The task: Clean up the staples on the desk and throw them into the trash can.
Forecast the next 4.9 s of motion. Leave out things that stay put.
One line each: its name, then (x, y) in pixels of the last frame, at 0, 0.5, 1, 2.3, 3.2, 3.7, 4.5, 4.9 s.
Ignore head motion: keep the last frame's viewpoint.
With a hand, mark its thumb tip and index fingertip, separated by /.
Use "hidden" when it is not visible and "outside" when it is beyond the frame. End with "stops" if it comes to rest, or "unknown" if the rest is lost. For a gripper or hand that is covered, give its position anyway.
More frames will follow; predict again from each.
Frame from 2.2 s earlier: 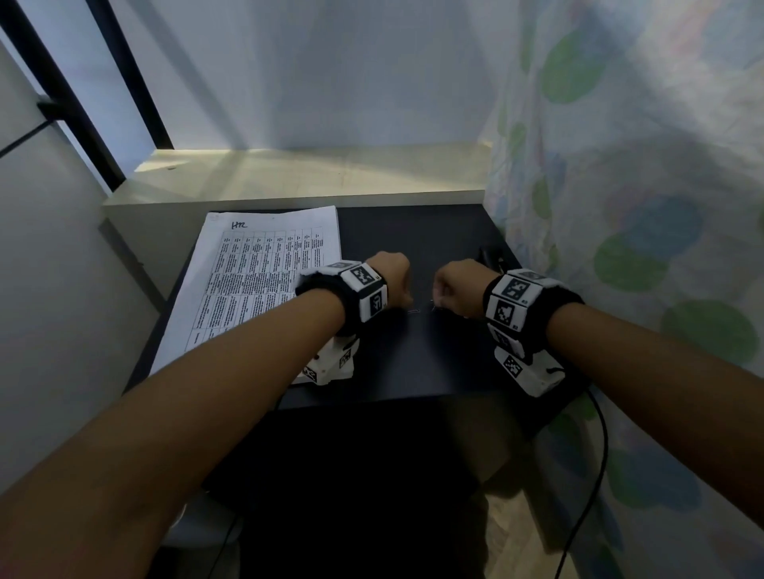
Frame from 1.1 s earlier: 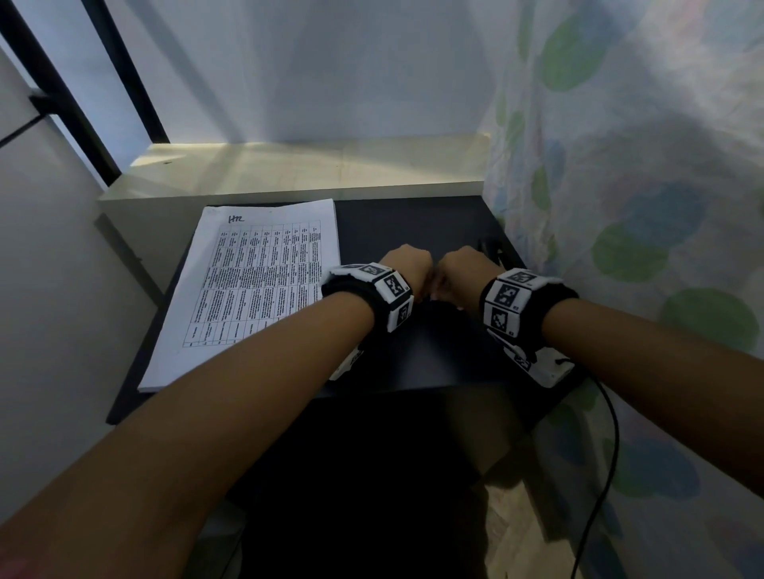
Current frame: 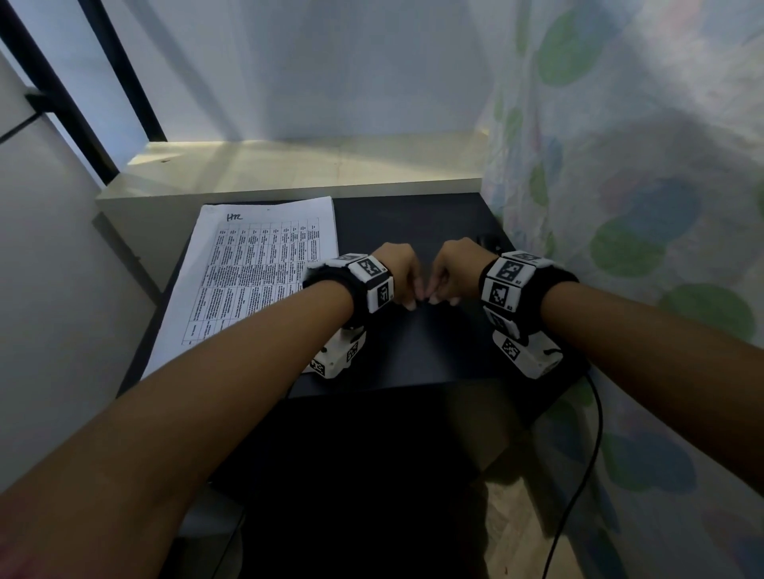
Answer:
left hand: (412, 306)/(420, 295) (416, 296)/(413, 287) (413, 289)/(408, 287) (420, 286)/(419, 283) (421, 306)/(408, 286) (417, 301)/(408, 289) (417, 293)/(421, 286) (420, 289)/(412, 279)
right hand: (433, 302)/(430, 298) (438, 293)/(442, 309) (444, 278)/(443, 283) (430, 281)/(428, 280) (430, 294)/(426, 280) (431, 294)/(430, 292) (436, 284)/(432, 280) (436, 287)/(435, 286)

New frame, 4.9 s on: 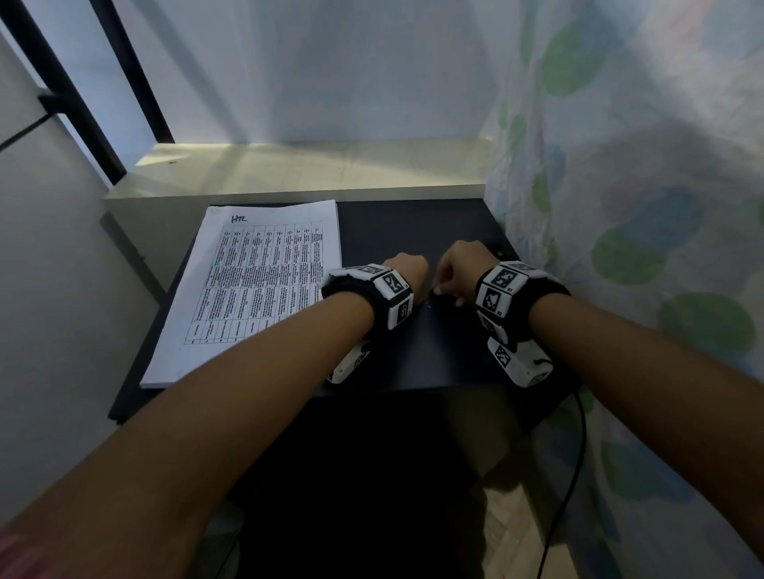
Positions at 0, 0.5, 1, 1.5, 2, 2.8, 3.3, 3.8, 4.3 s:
left hand: (422, 293)/(414, 283) (413, 304)/(413, 290) (414, 302)/(412, 294) (413, 285)/(413, 280) (366, 251)/(364, 258) (368, 279)/(369, 286) (370, 276)/(371, 286) (375, 281)/(376, 290) (371, 276)/(371, 286)
right hand: (438, 291)/(437, 290) (437, 302)/(432, 290) (437, 295)/(435, 297) (443, 306)/(436, 285) (426, 302)/(446, 284) (431, 303)/(410, 303) (428, 308)/(417, 306) (431, 304)/(421, 305) (427, 311)/(420, 307)

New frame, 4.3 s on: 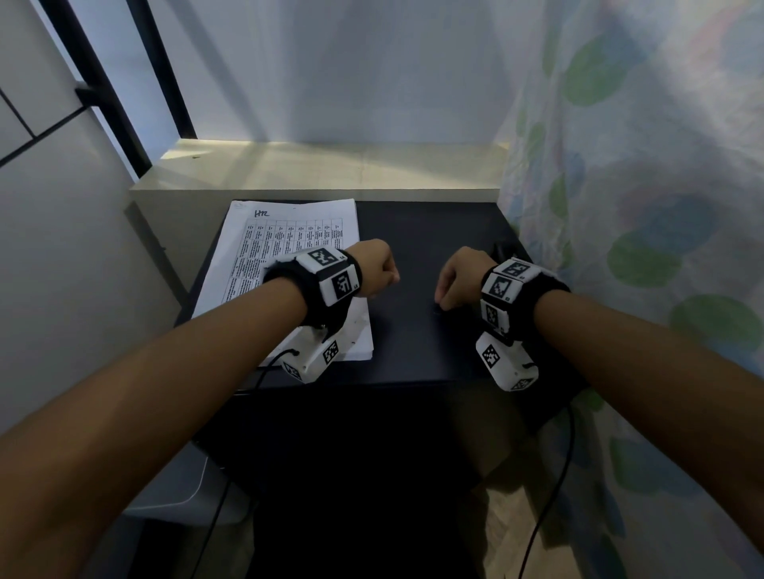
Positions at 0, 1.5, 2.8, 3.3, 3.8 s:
left hand: (393, 271)/(391, 282) (404, 261)/(403, 270) (382, 264)/(383, 275) (386, 264)/(386, 275) (392, 267)/(389, 277)
right hand: (444, 308)/(438, 304) (428, 284)/(418, 272) (436, 278)/(412, 273) (409, 311)/(417, 290) (413, 298)/(411, 292)

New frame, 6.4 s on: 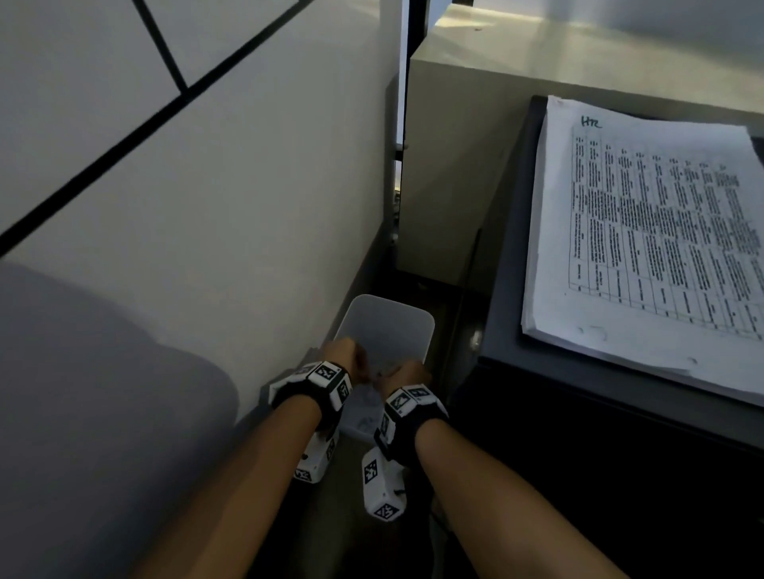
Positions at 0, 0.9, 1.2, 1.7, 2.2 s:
left hand: (367, 375)/(357, 370) (375, 301)/(378, 284) (467, 226)/(479, 223) (615, 347)/(614, 318) (597, 329)/(597, 326)
right hand: (380, 374)/(387, 377) (356, 366)/(372, 341) (440, 382)/(417, 325) outside outside/(759, 343)

